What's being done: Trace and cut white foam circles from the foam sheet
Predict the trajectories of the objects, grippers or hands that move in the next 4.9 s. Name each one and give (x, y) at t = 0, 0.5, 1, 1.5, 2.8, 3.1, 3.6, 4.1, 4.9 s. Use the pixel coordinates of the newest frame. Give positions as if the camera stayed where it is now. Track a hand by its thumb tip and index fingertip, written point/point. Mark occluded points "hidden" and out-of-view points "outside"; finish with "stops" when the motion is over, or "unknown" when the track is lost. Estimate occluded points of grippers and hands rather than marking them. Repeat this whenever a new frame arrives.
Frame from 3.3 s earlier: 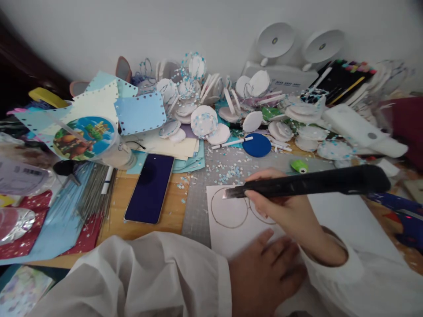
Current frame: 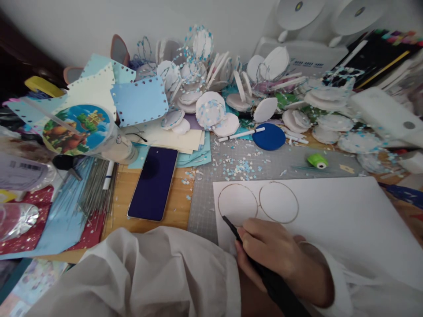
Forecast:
black utility knife: (271, 278) (281, 277) (358, 240) outside (310, 212) (316, 215) (383, 192) (365, 187) (391, 203)
large white foam sheet: (321, 247) (321, 247) (321, 247) (338, 259) (318, 247) (317, 248) (324, 249) (320, 247) (308, 247)
right hand: (245, 241)/(248, 259) (246, 234)/(259, 256) (285, 212)/(290, 206) (353, 190)/(361, 189) (251, 182)/(253, 180) (253, 186)/(254, 185) (309, 162)/(318, 159) (305, 166)/(311, 164) (322, 180)/(326, 179)

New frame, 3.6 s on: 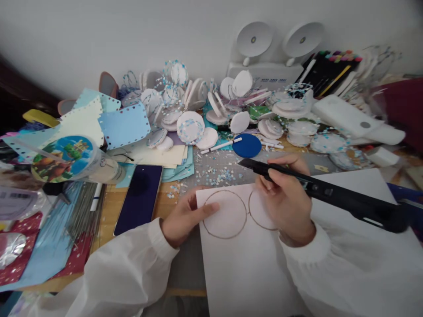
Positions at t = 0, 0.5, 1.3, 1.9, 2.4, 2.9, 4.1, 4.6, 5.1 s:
black utility knife: (324, 192) (311, 189) (343, 200) (324, 196) stops
large white foam sheet: (304, 251) (300, 247) (290, 246) stops
left hand: (223, 204)/(220, 198) (219, 205)/(221, 198) (161, 191)/(137, 171) (103, 209)/(119, 194) (111, 211)/(123, 189) (103, 240)/(123, 212) (131, 218)/(136, 200) (102, 215)/(102, 207) unknown
right hand: (269, 170)/(275, 167) (265, 174)/(269, 171) (286, 184)/(290, 183) (275, 184)/(278, 183) stops

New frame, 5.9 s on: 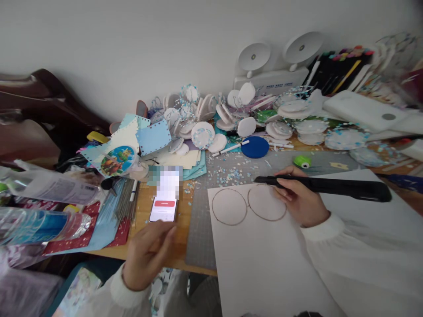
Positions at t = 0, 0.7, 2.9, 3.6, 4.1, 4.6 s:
black utility knife: (324, 186) (338, 188) (293, 182) (323, 188) (340, 191) (337, 195)
large white foam sheet: (306, 247) (306, 247) (306, 247) (306, 247) (306, 248) (313, 241)
left hand: (173, 232)/(178, 229) (246, 205)/(228, 193) (209, 208)/(206, 187) (178, 183)/(156, 168) (224, 202)/(215, 190) (226, 186)/(227, 183)
right hand: (277, 179)/(280, 178) (288, 177)/(291, 174) (277, 183)/(281, 178) (277, 179)/(280, 179) (285, 177)/(289, 176) (271, 171)/(273, 167)

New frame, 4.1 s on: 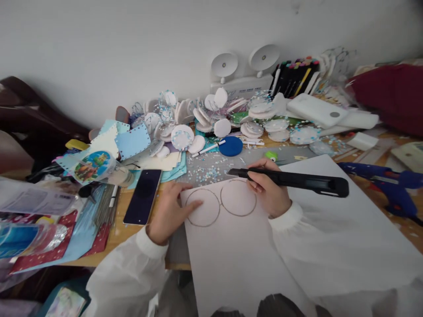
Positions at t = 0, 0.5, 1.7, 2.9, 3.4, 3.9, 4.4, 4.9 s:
black utility knife: (290, 180) (280, 182) (263, 201) (271, 214) (271, 215) (273, 212) (274, 209) (275, 214)
left hand: (201, 200)/(193, 189) (200, 184)/(202, 181) (195, 182)/(199, 189) (195, 181)/(198, 190) (194, 181)/(197, 192) stops
right hand: (249, 171)/(252, 170) (233, 167)/(235, 162) (226, 191)/(222, 183) (223, 195)/(225, 194) (225, 196)/(226, 195) unknown

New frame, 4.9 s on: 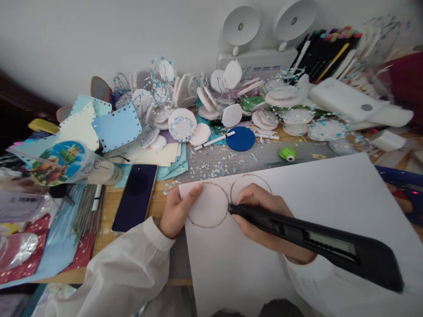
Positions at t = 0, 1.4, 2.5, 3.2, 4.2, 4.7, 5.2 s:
black utility knife: (314, 239) (306, 272) (314, 265) (297, 229) (315, 218) (279, 176) (229, 155)
large white foam sheet: (291, 240) (294, 238) (295, 238) (286, 239) (282, 234) stops
left hand: (202, 184)/(199, 198) (200, 184)/(202, 193) (201, 182)/(204, 186) (212, 220)/(214, 203) (205, 219)/(222, 214) (224, 225)/(226, 210) (228, 221)/(229, 213)
right hand: (237, 217)/(243, 213) (231, 228)/(244, 236) (232, 229)/(245, 237) (237, 217)/(242, 216) (254, 193)/(260, 190) (233, 178)/(225, 168) (203, 165)/(213, 163)

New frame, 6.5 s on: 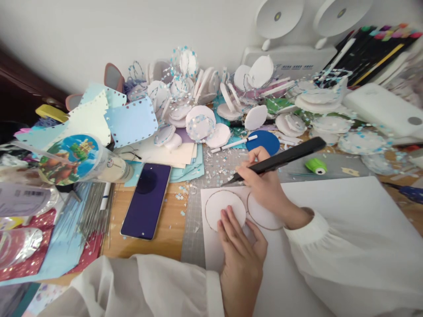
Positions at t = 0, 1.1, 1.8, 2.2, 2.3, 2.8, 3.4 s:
black utility knife: (275, 162) (243, 161) (263, 156) (390, 167) (397, 182) (377, 188) (362, 205)
white foam circle: (225, 211) (226, 212) (225, 211) (223, 208) (225, 206) (232, 202) (232, 203)
left hand: (245, 234)/(247, 222) (251, 237)/(250, 224) (250, 235)/(250, 221) (230, 232)/(248, 212) (228, 230)/(249, 212) (226, 216)/(235, 198) (228, 220)/(231, 201)
right hand: (236, 167)/(252, 165) (220, 172)/(226, 177) (234, 163)/(241, 170) (321, 157)/(319, 157) (333, 169)/(332, 166) (343, 177)/(335, 179) (322, 189)/(318, 176)

